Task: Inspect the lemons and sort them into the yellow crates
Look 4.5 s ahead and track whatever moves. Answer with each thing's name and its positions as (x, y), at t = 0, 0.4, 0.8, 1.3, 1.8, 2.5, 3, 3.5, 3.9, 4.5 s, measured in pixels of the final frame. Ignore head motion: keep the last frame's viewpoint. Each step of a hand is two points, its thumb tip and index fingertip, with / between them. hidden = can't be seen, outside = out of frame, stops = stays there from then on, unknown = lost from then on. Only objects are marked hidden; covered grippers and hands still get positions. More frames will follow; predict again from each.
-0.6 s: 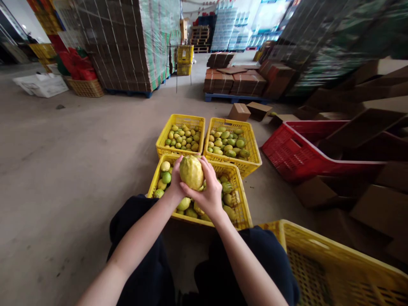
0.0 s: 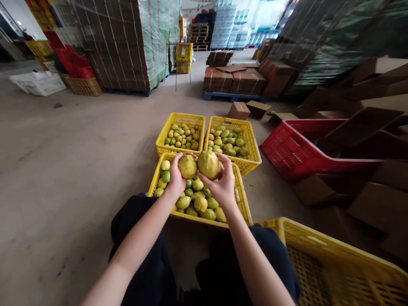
large bumpy yellow-green lemon: (208, 165) (210, 173) (219, 180) (218, 180) (218, 180) (216, 180) (209, 175) (203, 172) (205, 173) (208, 173)
smaller yellow lemon: (187, 167) (188, 173) (197, 181) (196, 181) (195, 180) (194, 179) (187, 166) (184, 165) (185, 164) (182, 163)
left hand: (181, 153)/(190, 155) (183, 159)/(191, 164) (193, 167)/(198, 173) (193, 166)/(204, 173) (192, 166)/(206, 173) (192, 165)/(205, 172) (181, 157)/(186, 156) (178, 157)/(183, 156) (178, 157)/(186, 156) (177, 151)/(188, 151)
right hand: (198, 172)/(214, 155) (220, 168)/(211, 158) (230, 169)/(214, 168) (229, 170)/(214, 169) (226, 170)/(212, 171) (223, 168)/(211, 170) unknown

